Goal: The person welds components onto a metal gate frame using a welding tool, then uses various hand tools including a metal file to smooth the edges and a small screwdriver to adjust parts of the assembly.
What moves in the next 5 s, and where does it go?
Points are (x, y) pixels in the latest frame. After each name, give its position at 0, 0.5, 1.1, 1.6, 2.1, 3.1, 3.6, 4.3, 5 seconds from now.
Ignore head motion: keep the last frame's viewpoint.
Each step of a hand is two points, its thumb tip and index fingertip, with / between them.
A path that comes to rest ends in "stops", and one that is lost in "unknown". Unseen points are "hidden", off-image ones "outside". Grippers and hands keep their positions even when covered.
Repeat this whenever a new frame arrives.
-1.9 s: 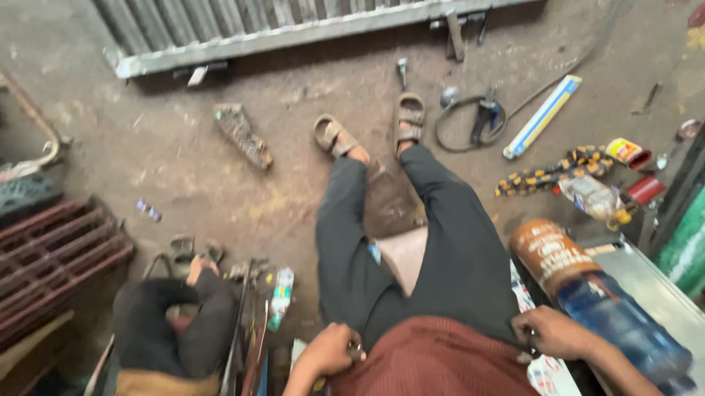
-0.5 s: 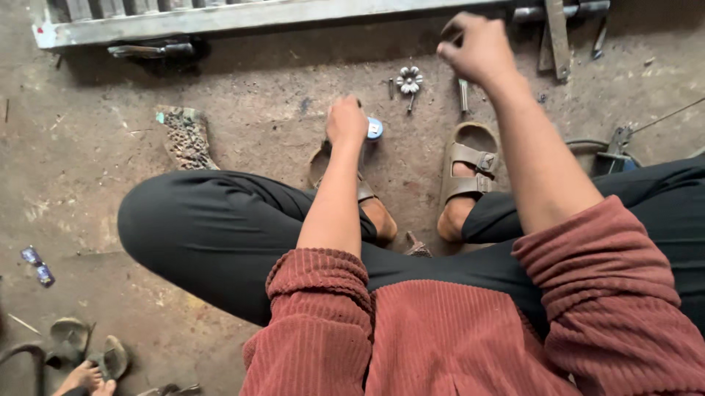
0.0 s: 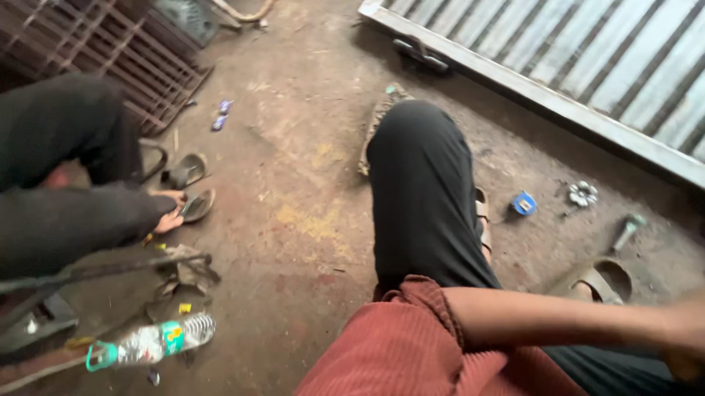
black and yellow patterned cloth: hidden hidden outside (623, 244) (626, 282) (621, 282) (613, 275) (625, 277) (616, 275)
scalloped grey metal disc: (689, 329) (689, 329) (689, 329) (689, 329) (689, 329) (689, 329) (689, 329) (663, 346) (673, 311)
short steel rod: hidden hidden hidden hidden hidden (692, 291) (702, 295) (673, 303) (645, 310)
flat steel bar with a hole: outside outside outside outside outside outside (680, 232) stops
right hand: (577, 157)/(578, 154) (592, 288)/(592, 285) outside outside outside outside outside (625, 354)/(683, 351) (641, 314)/(667, 312)

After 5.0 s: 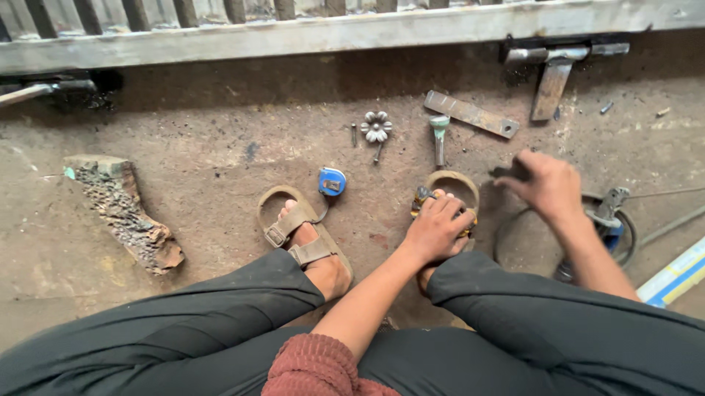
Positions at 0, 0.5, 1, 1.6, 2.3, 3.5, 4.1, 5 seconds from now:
black and yellow patterned cloth: (436, 209) (434, 212) (449, 217) outside (469, 10) (478, 10) stops
scalloped grey metal disc: (520, 171) (471, 24) (464, 29) (447, 31) (455, 46) (475, 29) (474, 31) (479, 27)
short steel rod: (501, 173) (503, 4) (537, 6) (471, 24) hidden hidden hidden hidden
black and blue welding electrode holder: (601, 229) hidden hidden hidden hidden (589, 233) (593, 237) (614, 207)
left hand: (463, 238)/(470, 214) (454, 241)/(464, 218) (429, 229)/(450, 210) outside (471, 18)/(463, 0) (483, 17)/outside (486, 16)/outside (491, 22)/outside
right hand: (499, 179)/(520, 163) (488, 5)/outside (520, 23)/outside (478, 26)/(469, 13) (479, 19)/(471, 8) (545, 238)/(572, 241) (548, 247)/(602, 255) (554, 216)/(592, 199)

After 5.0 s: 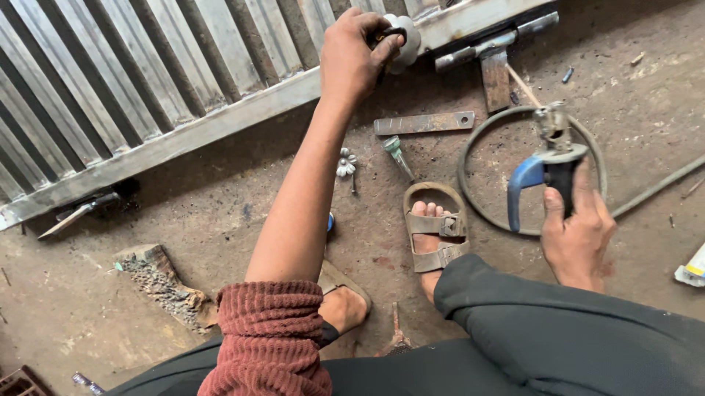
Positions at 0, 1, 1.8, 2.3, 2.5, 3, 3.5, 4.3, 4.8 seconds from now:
black and yellow patterned cloth: (388, 37) (385, 40) (391, 40) (384, 40) (383, 39) (386, 45) (387, 46) (375, 45) (387, 47)
black and blue welding electrode holder: (557, 169) (541, 179) (461, 170) (445, 163) (442, 158) (440, 159) (440, 161) (522, 175) (519, 172)
left hand: (400, 38)/(386, 24) (398, 39)/(383, 31) (399, 43)/(387, 30) (395, 42)/(381, 28) (396, 41)/(381, 26) (399, 47)/(389, 45) (397, 49)/(384, 39) (385, 51)/(374, 39) (397, 51)/(387, 38)
right hand: (546, 188)/(585, 159) (532, 201)/(561, 168) (465, 193)/(478, 147) (450, 185)/(460, 138) (449, 182)/(458, 135) (445, 181)/(454, 136) (446, 181)/(455, 135) (515, 197)/(543, 164) (510, 194)/(540, 160)

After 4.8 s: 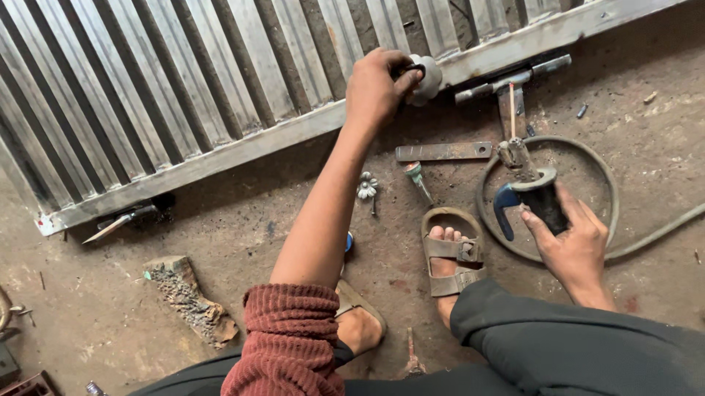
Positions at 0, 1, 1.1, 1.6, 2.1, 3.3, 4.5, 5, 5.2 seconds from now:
black and yellow patterned cloth: (410, 70) (412, 70) (412, 70) (407, 77) (410, 75) (419, 83) (407, 85) (398, 96) (391, 100)
scalloped grey metal disc: (425, 78) (426, 77) (425, 77) (425, 81) (425, 80) (431, 80) (436, 84) (417, 101) (413, 109)
short steel rod: hidden hidden hidden hidden hidden hidden (438, 97) (422, 126) (415, 137)
black and blue welding electrode holder: (535, 194) (496, 163) (495, 163) (488, 166) (491, 171) (524, 177) outside (685, 210) (673, 211)
left hand: (419, 75)/(410, 63) (420, 73)/(409, 61) (420, 73)/(409, 62) (419, 76)/(408, 68) (422, 78)/(410, 73) (424, 81)/(415, 69) (407, 81)/(400, 74) (397, 122)/(404, 106) (401, 124)/(399, 102)
right hand: (526, 215)/(557, 183) (487, 178)/(497, 147) (485, 178)/(495, 146) (483, 181)/(493, 148) (482, 182)/(492, 147) (515, 192)/(520, 179) (696, 222)/outside unknown

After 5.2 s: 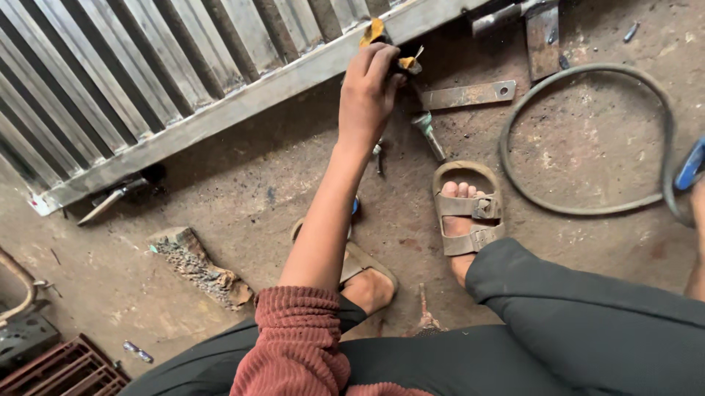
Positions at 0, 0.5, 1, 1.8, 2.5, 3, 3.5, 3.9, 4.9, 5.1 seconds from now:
black and yellow patterned cloth: (388, 48) (386, 67) (361, 81) (369, 78) (358, 89) (358, 92) (357, 90) (356, 91) (387, 126) (402, 132)
scalloped grey metal disc: (413, 58) (401, 70) (379, 85) (397, 79) (394, 83) (393, 87) (397, 85) (394, 85) (380, 73) (393, 72)
short steel rod: (416, 92) (409, 99) (392, 105) (403, 101) (405, 102) (405, 105) (410, 102) (410, 102) (399, 81) (401, 86)
flat steel bar with a hole: (468, 96) (468, 96) (378, 115) (376, 110) (259, 130) (252, 156) (244, 151) (236, 181) (449, 137) (445, 139)
black and blue welding electrode holder: (704, 165) (666, 168) stops
left hand: (399, 77)/(397, 50) (385, 95)/(385, 75) (366, 107)/(357, 86) (373, 101)/(375, 85) (375, 114)/(371, 98) (373, 114)/(371, 101) (377, 112)/(376, 103) (376, 110)/(375, 102) (374, 100)/(370, 93) (386, 99)/(387, 96)

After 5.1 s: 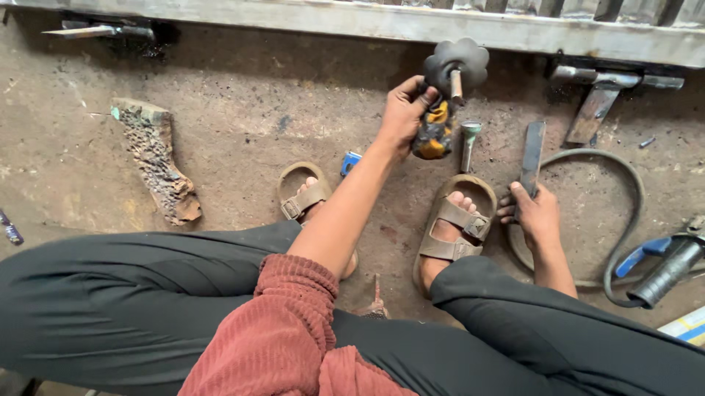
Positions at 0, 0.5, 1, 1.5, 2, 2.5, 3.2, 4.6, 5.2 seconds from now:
black and yellow patterned cloth: (434, 129) (445, 133) (438, 72) (433, 74) (428, 103) (454, 139) (459, 143) (412, 75) (456, 137)
scalloped grey metal disc: (456, 67) (470, 74) (477, 85) (472, 89) (455, 85) (463, 76) (475, 82) (471, 77) (470, 72)
short steel rod: (456, 85) (480, 90) (470, 109) (467, 114) (465, 111) (469, 82) (479, 97) (474, 101) (472, 87)
flat steel bar with a hole: (531, 163) (533, 164) (575, 127) (636, 195) (531, 147) (530, 166) (531, 168) (517, 105) (519, 153)
left hand: (436, 90)/(438, 87) (449, 95)/(451, 92) (444, 94)/(455, 87) (437, 97)/(447, 92) (425, 102)/(437, 92) (448, 103)/(450, 101) (455, 107)/(456, 102) (441, 94)/(451, 87) (453, 103)/(452, 98)
right hand: (516, 184)/(512, 189) (517, 186)/(516, 191) (530, 151)/(528, 147) (530, 148)/(528, 148) (519, 173)/(519, 184) (517, 189)/(518, 195) (516, 191)/(517, 199) (501, 140)/(505, 150) (503, 179)/(511, 182)

